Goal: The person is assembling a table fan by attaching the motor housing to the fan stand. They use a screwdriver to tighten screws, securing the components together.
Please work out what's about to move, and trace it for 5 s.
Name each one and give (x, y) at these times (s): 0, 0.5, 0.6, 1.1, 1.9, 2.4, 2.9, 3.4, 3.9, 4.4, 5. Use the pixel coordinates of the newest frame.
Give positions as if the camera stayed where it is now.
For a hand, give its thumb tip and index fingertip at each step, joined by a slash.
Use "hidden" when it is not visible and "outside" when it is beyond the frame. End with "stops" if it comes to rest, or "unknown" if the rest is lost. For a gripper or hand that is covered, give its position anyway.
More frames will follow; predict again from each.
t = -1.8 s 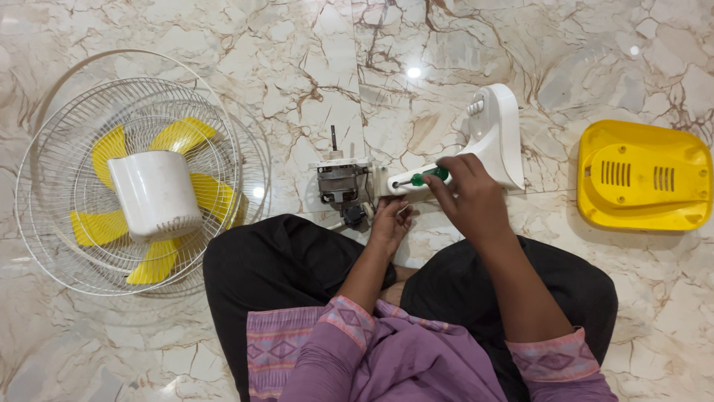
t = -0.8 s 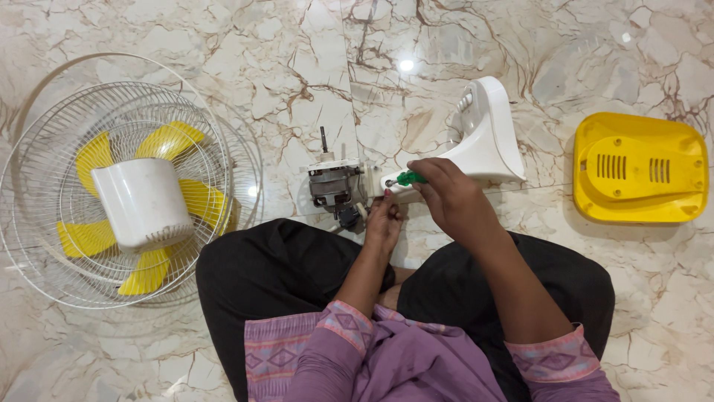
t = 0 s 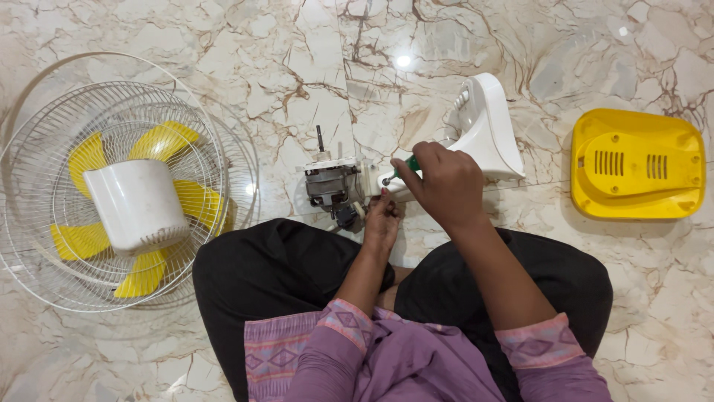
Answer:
green-handled screwdriver: (407, 168) (409, 175) (403, 181) (419, 168) (459, 189) (463, 175) (463, 170) (472, 168) (478, 157) (473, 174) (464, 193)
white fan stand with motor: (460, 147) (463, 152) (456, 158) (463, 147) (452, 160) (450, 160) (454, 159) (450, 186) (453, 181) (450, 190) (449, 194)
left hand: (386, 191)/(384, 191) (385, 190)/(383, 193) (384, 190)/(382, 192) (376, 191)/(380, 195) (380, 186)/(385, 195) (354, 200)/(365, 201) (348, 197)/(361, 196) (359, 193)/(371, 191) (360, 197)/(381, 194) (363, 195)/(376, 197) (375, 193)/(378, 194)
right hand: (394, 162)/(418, 160) (410, 184)/(413, 164) (411, 191)/(408, 172) (413, 164)/(433, 155) (419, 185)/(412, 162) (420, 175)/(415, 157) (418, 187)/(416, 169) (419, 208)/(426, 184) (422, 205)/(426, 176) (417, 210)/(423, 180) (416, 210)/(415, 187)

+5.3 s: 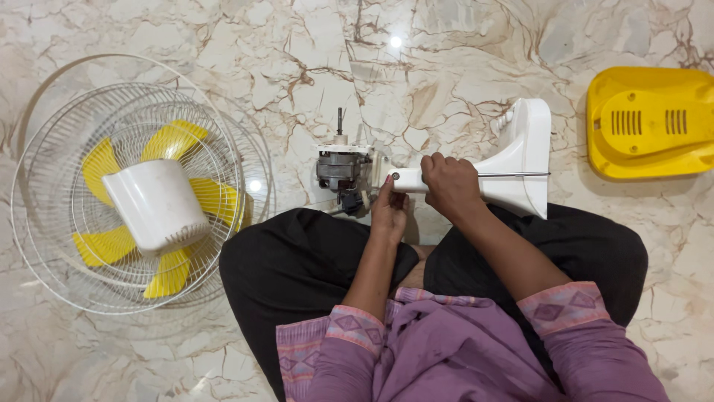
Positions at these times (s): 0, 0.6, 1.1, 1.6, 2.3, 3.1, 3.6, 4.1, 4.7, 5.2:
green-handled screwdriver: (483, 175) (485, 176) (481, 171) (456, 153) (426, 156) (413, 163) (420, 152) (422, 156) (428, 155) (422, 169)
white fan stand with motor: (469, 176) (472, 175) (471, 165) (449, 172) (475, 164) (475, 164) (484, 159) (481, 160) (490, 158) (482, 159)
right hand: (435, 191)/(432, 170) (437, 190)/(433, 171) (436, 179)/(430, 164) (442, 161)/(449, 127) (416, 162)/(422, 140) (409, 161)/(408, 135) (407, 158)/(421, 143) (416, 158)/(416, 133) (412, 148)/(434, 150) (424, 178)/(414, 156)

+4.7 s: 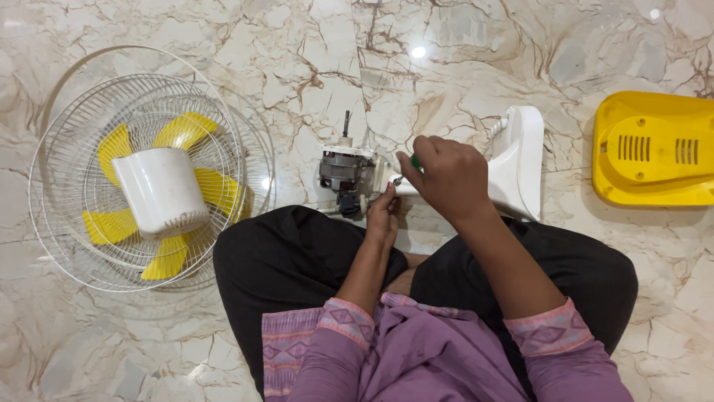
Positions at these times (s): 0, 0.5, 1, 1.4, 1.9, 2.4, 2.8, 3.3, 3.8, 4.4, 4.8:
green-handled screwdriver: (414, 164) (405, 176) (410, 172) (424, 172) (405, 173) (405, 170) (406, 164) (412, 169) (416, 173) (405, 178) (409, 182)
right hand: (399, 156)/(421, 160) (406, 186)/(398, 163) (410, 156)/(427, 156) (431, 176)/(433, 155) (401, 180)/(397, 155) (389, 167)/(406, 158) (389, 165)/(407, 151) (402, 172)/(416, 162) (394, 161)/(430, 172) (413, 181)/(407, 163) (395, 174)/(422, 180)

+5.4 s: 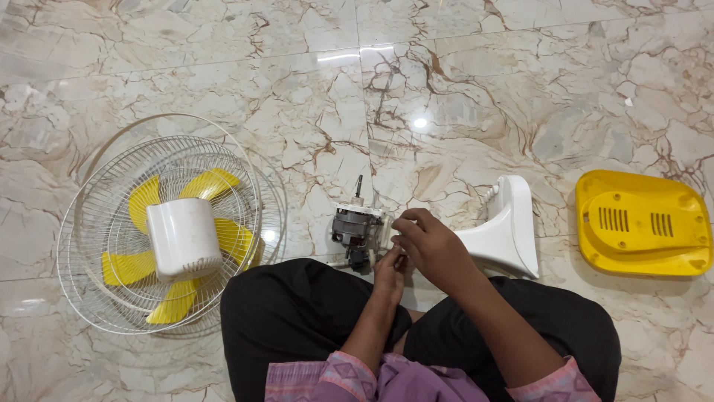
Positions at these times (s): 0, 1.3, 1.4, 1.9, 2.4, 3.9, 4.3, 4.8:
white fan stand with motor: (474, 240) (487, 241) stops
right hand: (398, 241)/(397, 223) (420, 225)/(428, 214) (424, 229)/(425, 212) (422, 236)/(419, 216) (406, 223)/(430, 232) (412, 237)/(414, 218) (420, 237)/(415, 211) (413, 241)/(421, 225)

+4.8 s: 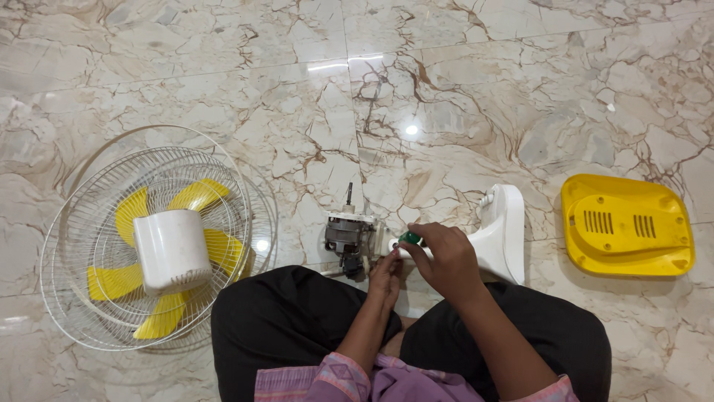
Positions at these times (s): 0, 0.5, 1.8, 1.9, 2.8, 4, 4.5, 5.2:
green-handled screwdriver: (409, 238) (404, 239) (415, 239) (414, 236) (414, 237) (415, 246) (420, 248) (412, 241)
right hand: (405, 245)/(413, 228) (400, 242)/(404, 224) (410, 221)/(429, 236) (410, 221)/(427, 227) (410, 232)/(432, 233) (407, 248)/(425, 243) (405, 238)/(415, 228) (415, 246)/(415, 228)

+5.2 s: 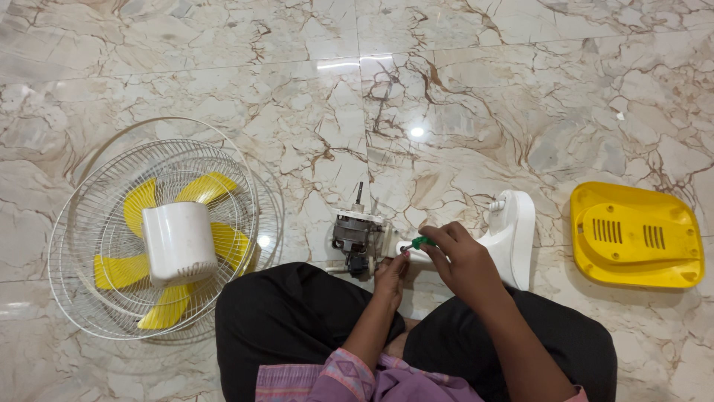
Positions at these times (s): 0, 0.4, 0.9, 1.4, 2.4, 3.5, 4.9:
right hand: (423, 248)/(425, 229) (423, 235)/(444, 237) (435, 250)/(432, 231) (422, 246)/(441, 240) (430, 250)/(425, 231) (429, 249)/(418, 230) (417, 246)/(427, 233)

